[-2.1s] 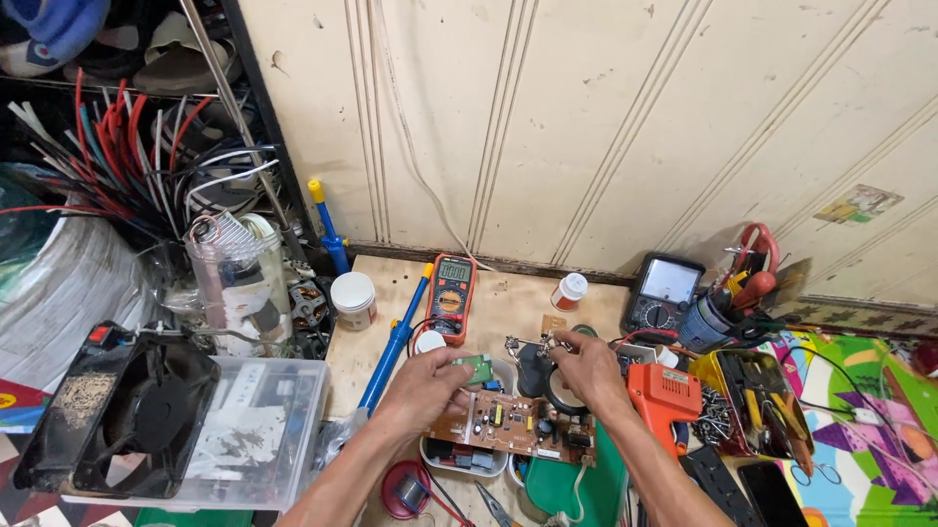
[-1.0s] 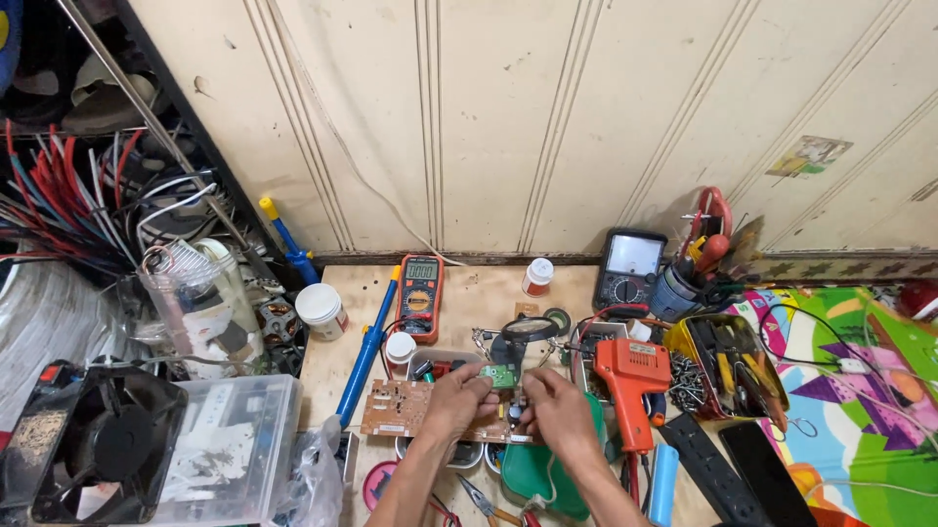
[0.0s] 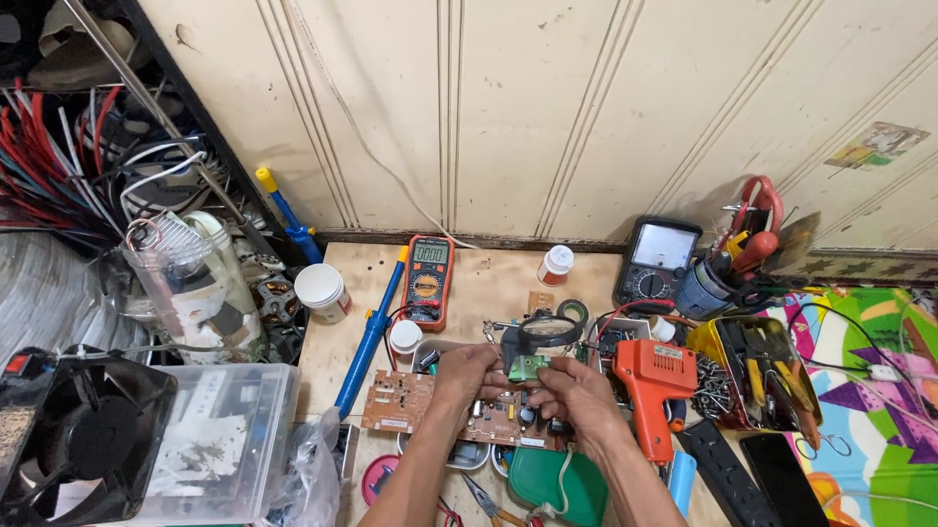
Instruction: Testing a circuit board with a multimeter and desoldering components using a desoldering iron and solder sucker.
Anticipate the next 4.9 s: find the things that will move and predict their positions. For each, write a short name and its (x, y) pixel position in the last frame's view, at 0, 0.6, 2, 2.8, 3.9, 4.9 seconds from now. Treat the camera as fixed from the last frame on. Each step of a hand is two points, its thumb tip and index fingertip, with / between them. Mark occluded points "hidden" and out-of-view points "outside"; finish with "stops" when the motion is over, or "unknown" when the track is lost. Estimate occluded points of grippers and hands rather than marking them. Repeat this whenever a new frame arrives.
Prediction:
small green circuit board: (528, 367) (542, 411) (553, 494) (557, 498) (549, 489) (552, 484)
left hand: (499, 348)/(502, 349) (532, 431)/(534, 409) (531, 516)/(540, 485) outside/(549, 491) (532, 504)/(545, 477) (531, 505)/(544, 472)
right hand: (537, 372)/(541, 364) (557, 423)/(550, 408) (578, 491)/(567, 430) (584, 486)/(575, 436) (574, 488)/(566, 445) (576, 469)/(563, 455)

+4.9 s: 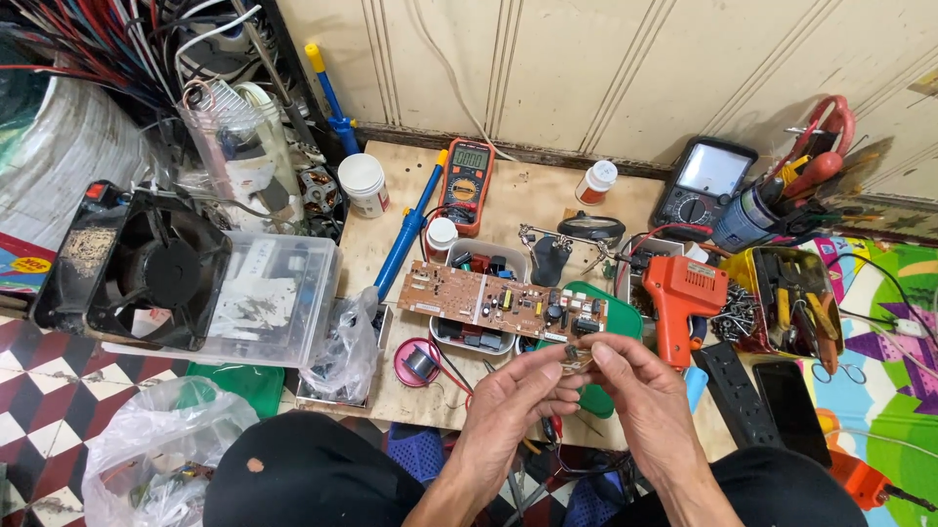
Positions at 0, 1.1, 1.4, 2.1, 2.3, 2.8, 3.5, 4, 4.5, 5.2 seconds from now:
small green circuit board: (576, 359) (574, 363) (572, 362) (564, 361) (565, 361) (564, 364) (562, 371) (561, 370) (548, 297) (546, 283)
left hand: (559, 367)/(570, 348) (563, 378)/(568, 347) (558, 370)/(566, 343) (536, 354)/(558, 361) (537, 355)/(557, 363) (536, 356)/(556, 358) (562, 382)/(549, 369) (563, 380)/(548, 367) (547, 305)/(546, 307) (531, 249)/(521, 258)
right hand: (600, 350)/(587, 340) (600, 355)/(588, 336) (600, 353)/(587, 333) (590, 354)/(578, 363) (590, 356)/(578, 360) (588, 357)/(577, 354) (587, 359)/(578, 359) (583, 356)/(574, 357) (565, 296)/(565, 288) (568, 276)/(563, 267)

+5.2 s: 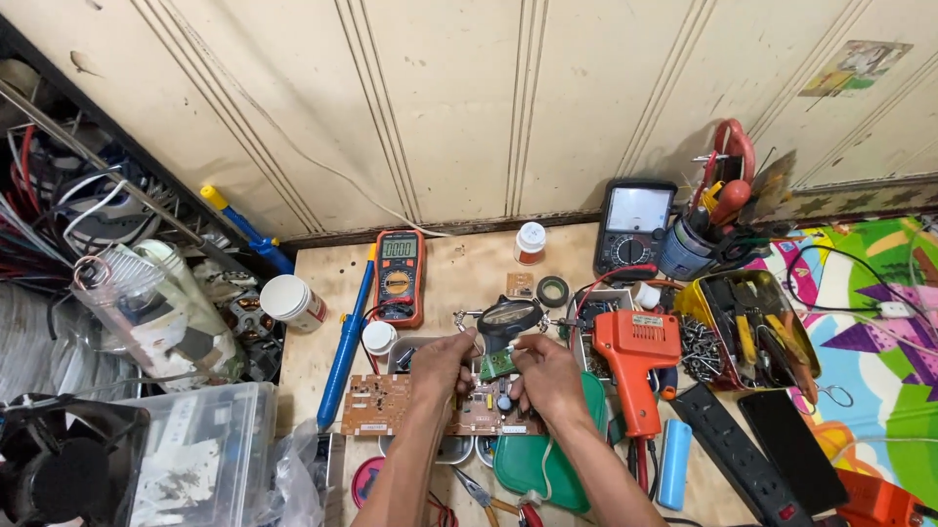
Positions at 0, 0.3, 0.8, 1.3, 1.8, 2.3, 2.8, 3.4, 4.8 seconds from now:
left hand: (473, 333)/(469, 341) (467, 333)/(469, 345) (476, 329)/(475, 347) (475, 329)/(473, 348) (472, 332)/(475, 350) (468, 330)/(469, 344) (468, 333)/(471, 347) (469, 336)/(467, 345) (471, 370)/(474, 364)
right hand: (516, 355)/(510, 344) (513, 358)/(508, 348) (514, 350)/(508, 346) (512, 350)/(507, 347) (547, 348)/(545, 309) (519, 332)/(515, 306) (523, 325)/(518, 305) (588, 346)/(595, 281) (533, 335)/(534, 338)

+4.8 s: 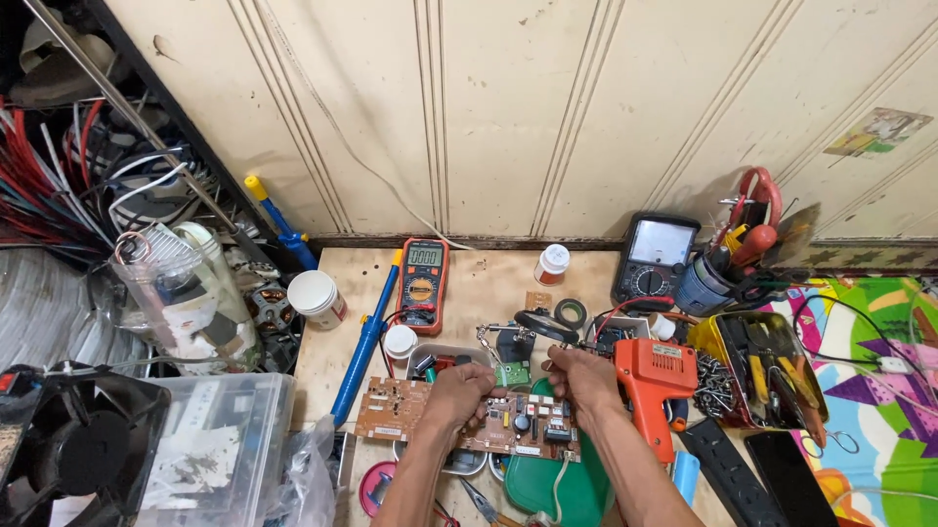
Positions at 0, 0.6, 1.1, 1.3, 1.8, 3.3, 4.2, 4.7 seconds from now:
right hand: (554, 351)/(553, 355) (547, 347)/(548, 354) (546, 340)/(545, 359) (547, 342)/(545, 358) (546, 344)/(542, 356) (541, 349)/(537, 360) (535, 347)/(538, 371) (560, 347)/(551, 366)

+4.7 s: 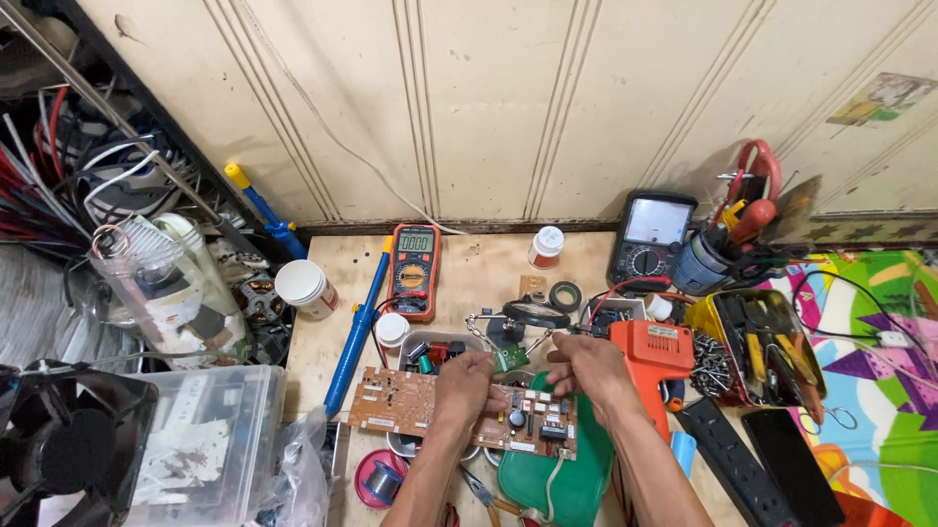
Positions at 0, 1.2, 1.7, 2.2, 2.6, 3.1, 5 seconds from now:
orange soldering gun: (652, 356) (650, 358) (672, 357) (920, 397) (745, 377) (686, 359) (680, 380)
left hand: (491, 362)/(493, 358) (534, 314)/(524, 324) unknown
right hand: (555, 334)/(546, 354) (636, 387)/(657, 391) (646, 381)/(649, 399) (813, 397)/(830, 382) (698, 407)/(704, 421) (657, 387)/(654, 391) (635, 402)/(615, 398)

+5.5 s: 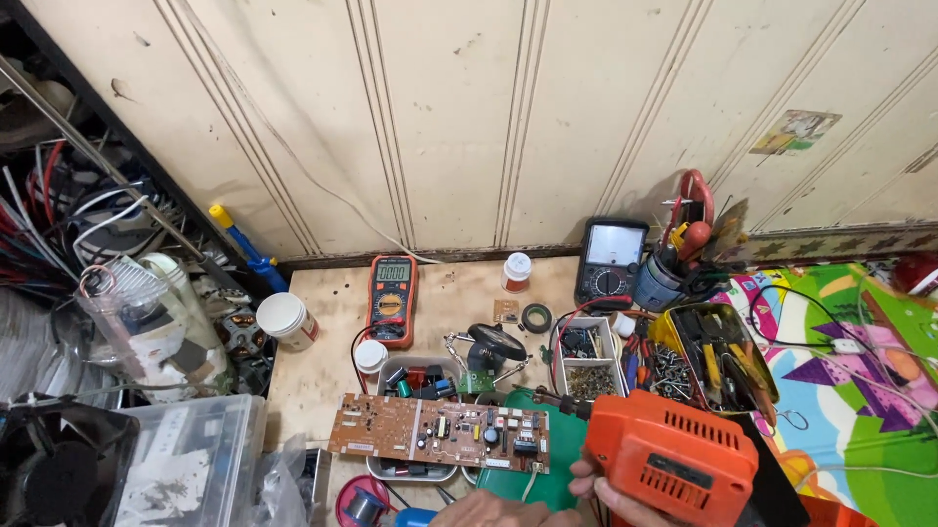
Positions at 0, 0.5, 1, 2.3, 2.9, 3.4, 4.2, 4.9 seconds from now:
orange soldering gun: (668, 454) (668, 463) (731, 463) (558, 428) (558, 426) stops
blue and yellow solder sucker: (425, 518) outside (419, 409) (385, 325) (395, 319) (351, 363) (356, 355) (366, 336)
left hand: (447, 501)/(452, 515) outside (425, 454)/(400, 430) (413, 307)/(414, 312) (404, 324)/(414, 300) (318, 325)/(343, 339) (346, 321)/(360, 318) (349, 308)/(376, 317)
right hand: (605, 480)/(595, 447) (601, 491)/(598, 452) (652, 469)/(643, 452) (521, 446)/(518, 456) (520, 444)/(518, 461) (519, 442)/(517, 453) (523, 439)/(521, 453) (524, 439)/(523, 459)

